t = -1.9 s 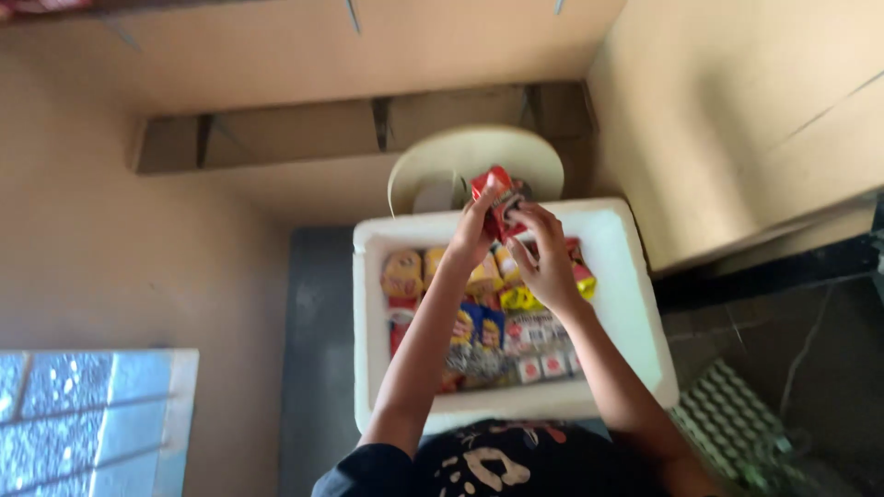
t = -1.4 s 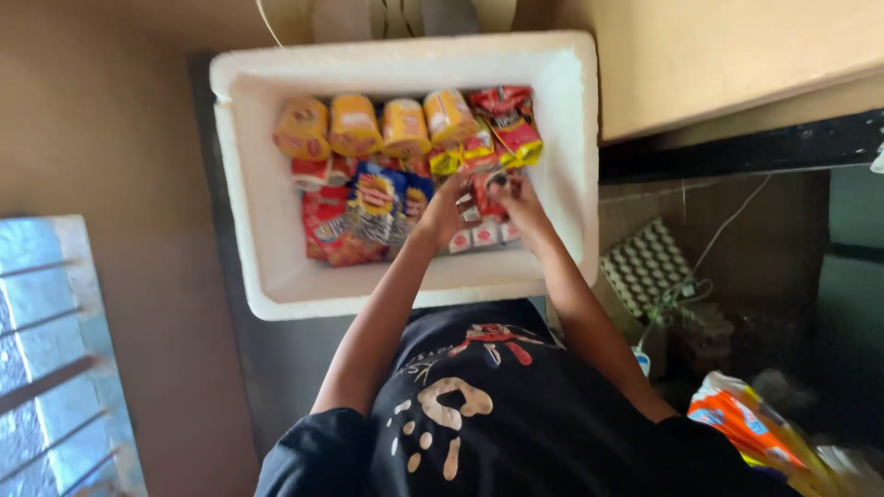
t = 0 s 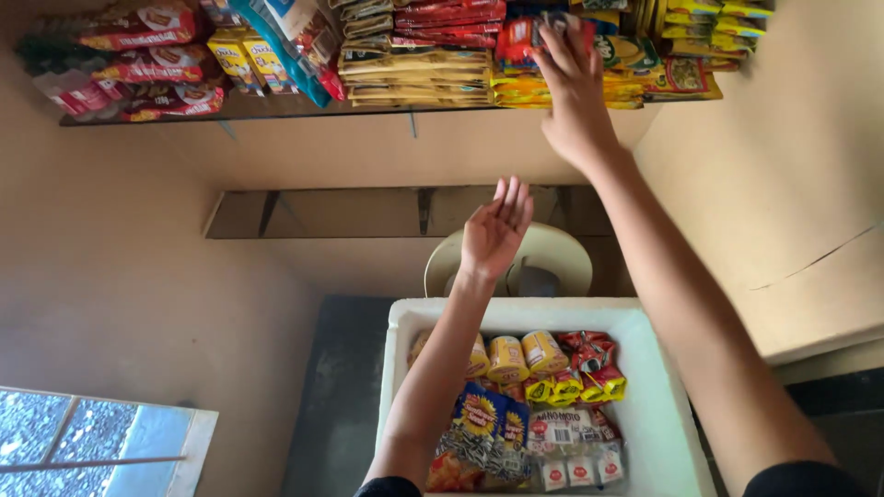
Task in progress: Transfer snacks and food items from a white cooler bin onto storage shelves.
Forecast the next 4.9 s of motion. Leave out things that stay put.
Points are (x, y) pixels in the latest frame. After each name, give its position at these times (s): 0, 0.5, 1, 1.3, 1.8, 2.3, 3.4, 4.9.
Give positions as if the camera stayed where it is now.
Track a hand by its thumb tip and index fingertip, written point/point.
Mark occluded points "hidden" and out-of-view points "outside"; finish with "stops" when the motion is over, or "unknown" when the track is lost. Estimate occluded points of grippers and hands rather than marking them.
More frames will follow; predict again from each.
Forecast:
red coffee sachet: (541, 43) (522, 274) (574, 340) (601, 310) (567, 288) (532, 267) stops
left hand: (497, 201)/(502, 181) (505, 249)/(525, 233) (542, 358)/(564, 359) (543, 366)/(561, 363) (531, 304)/(552, 297) (568, 81)/(609, 69) (622, 58)/(634, 46) (415, 301)/(410, 293)
right hand: (560, 105)/(534, 61) (551, 328)/(525, 292) (598, 396)/(585, 350) (605, 358)/(607, 321) (559, 309)/(542, 293) (631, 9)/outside unknown

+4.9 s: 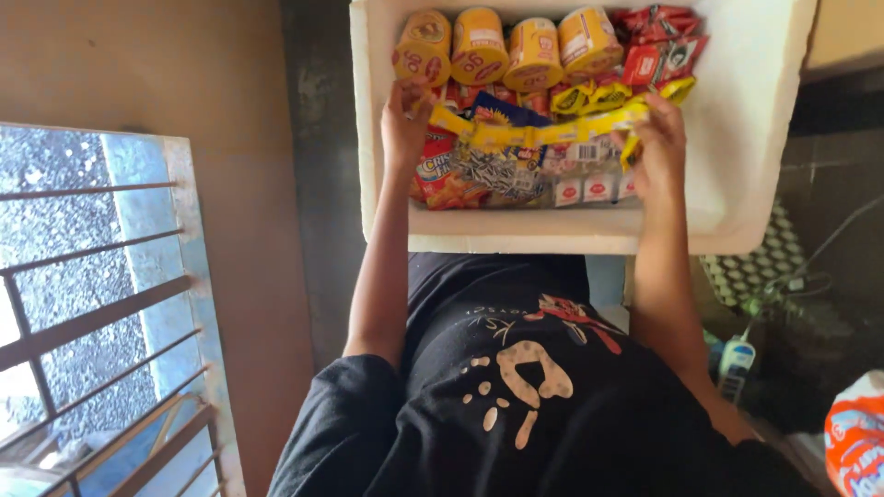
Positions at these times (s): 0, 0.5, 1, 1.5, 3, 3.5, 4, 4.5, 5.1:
long narrow yellow strip of seasoning cubes: (539, 134) (496, 131) (448, 97) (457, 93) (411, 80) (422, 15) (470, 31) (507, 57) (486, 92)
left hand: (431, 99)/(423, 85) (405, 98)/(405, 82) (355, 47)/(342, 29) (360, 41)/(345, 0) (420, 63)/outside (463, 34)/outside (457, 93)/(442, 7) (437, 125)/(443, 114) (425, 100)/(416, 80)
right hand: (636, 125)/(648, 99) (615, 136)/(618, 97) (592, 100)/(607, 71) (618, 78)/(626, 80) (526, 50)/(528, 42) (477, 64)/(489, 30) (499, 51)/(506, 25) (585, 47)/(602, 21) (570, 102)/(586, 85)

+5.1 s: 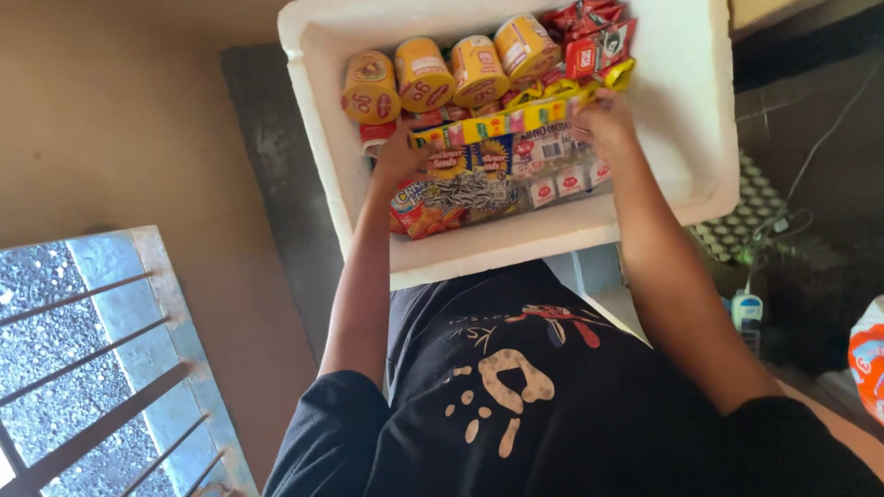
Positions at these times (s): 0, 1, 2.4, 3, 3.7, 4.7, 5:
long narrow yellow strip of seasoning cubes: (500, 124) (444, 170) stops
red and green seasoning sachet: hidden hidden (574, 94) (536, 60) (571, 136) hidden hidden
left hand: (439, 143)/(424, 127) outside (549, 91)/(558, 84) (527, 116)/(525, 97) outside (498, 134)/(509, 116) (504, 122)/(511, 102)
right hand: (573, 108)/(584, 88) outside (620, 116)/(600, 86) (561, 107)/(544, 79) unknown

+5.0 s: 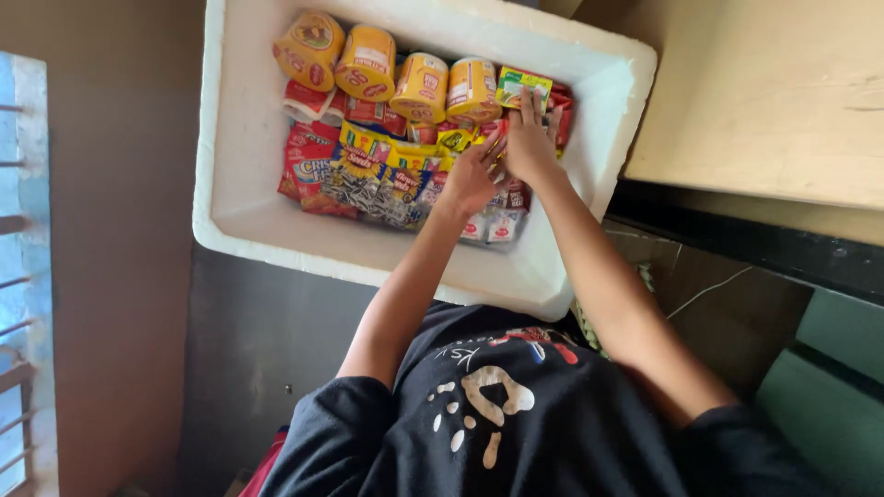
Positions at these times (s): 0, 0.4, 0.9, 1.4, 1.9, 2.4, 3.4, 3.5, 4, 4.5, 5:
golden yellow seasoning sachet: hidden hidden outside (568, 120) (529, 131) (532, 129) (539, 122) stops
yellow Magic Sarap sachet strip: hidden hidden hidden hidden hidden hidden outside outside (701, 45) (439, 129) (388, 113)
left hand: (483, 146)/(499, 132) (536, 77)/(548, 63) outside (551, 60)/(609, 46) (458, 162)/(476, 153) (478, 114)/(497, 101) outside outside (663, 26)/(692, 14) (348, 81)/(346, 40) (339, 86)/(379, 89)
right hand: (518, 145)/(519, 106) (585, 80)/(571, 40) outside (537, 193)/(559, 124) (502, 188)/(515, 137) (528, 187)/(521, 143) outside outside (773, 68)/(766, 76) (503, 143)/(500, 120) (438, 89)/(407, 59)

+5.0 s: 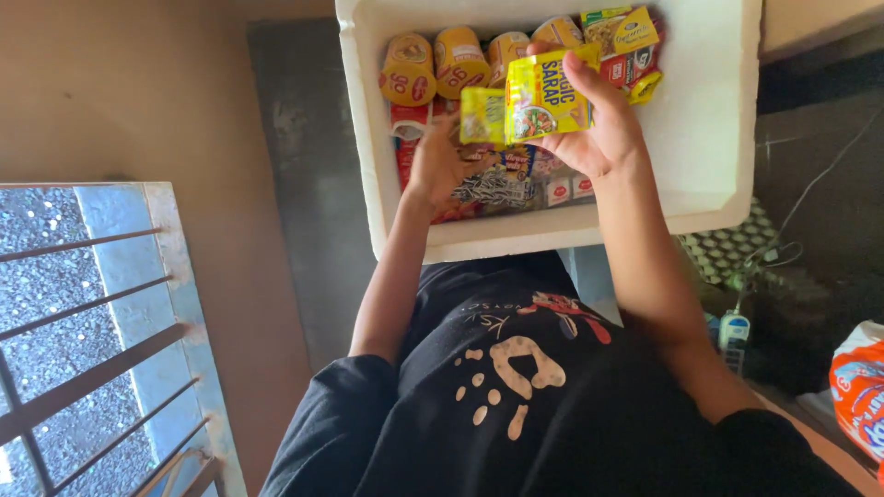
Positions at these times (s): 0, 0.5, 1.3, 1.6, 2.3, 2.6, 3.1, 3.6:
yellow Magic Sarap sachet strip: (536, 99) (445, 122) (474, 99) (465, 111) (479, 119) (502, 137) (515, 146) (525, 146)
left hand: (444, 118)/(467, 108) (403, 100)/(457, 76) (413, 95)/(477, 92) (430, 105)/(430, 72) (449, 111)/(436, 69) (459, 142)/(445, 113) (483, 144)/(459, 113) (478, 155)/(469, 133)
right hand: (577, 60)/(536, 53) (467, 96)/(446, 89) (487, 76)/(466, 64) (495, 95)/(499, 69) (512, 125)/(525, 79) (523, 131)/(532, 82) (550, 125)/(551, 105) (563, 139)/(591, 103)

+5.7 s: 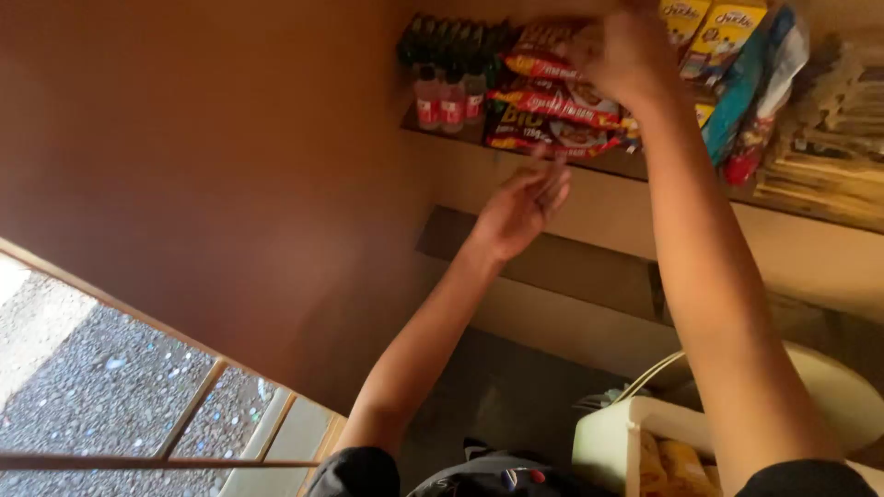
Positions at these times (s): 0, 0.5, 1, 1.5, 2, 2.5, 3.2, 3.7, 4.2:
red Xtra Big noodle pack: (559, 50) (586, 35) (510, 248) (510, 365) (659, 464) outside outside hidden hidden
left hand: (537, 178)/(538, 148) (536, 141)/(541, 122) (463, 225)/(507, 220) (475, 341)/(508, 343) (601, 418)/(640, 446) outside (699, 485)/(710, 493) (637, 335)/(670, 340) (526, 246)/(545, 238)
right hand: (566, 43)/(580, 7) (580, 65)/(594, 20) (507, 301)/(507, 256) (567, 374)/(545, 365) outside/(701, 477) outside outside (693, 370)/(714, 337) (602, 135)/(616, 71)

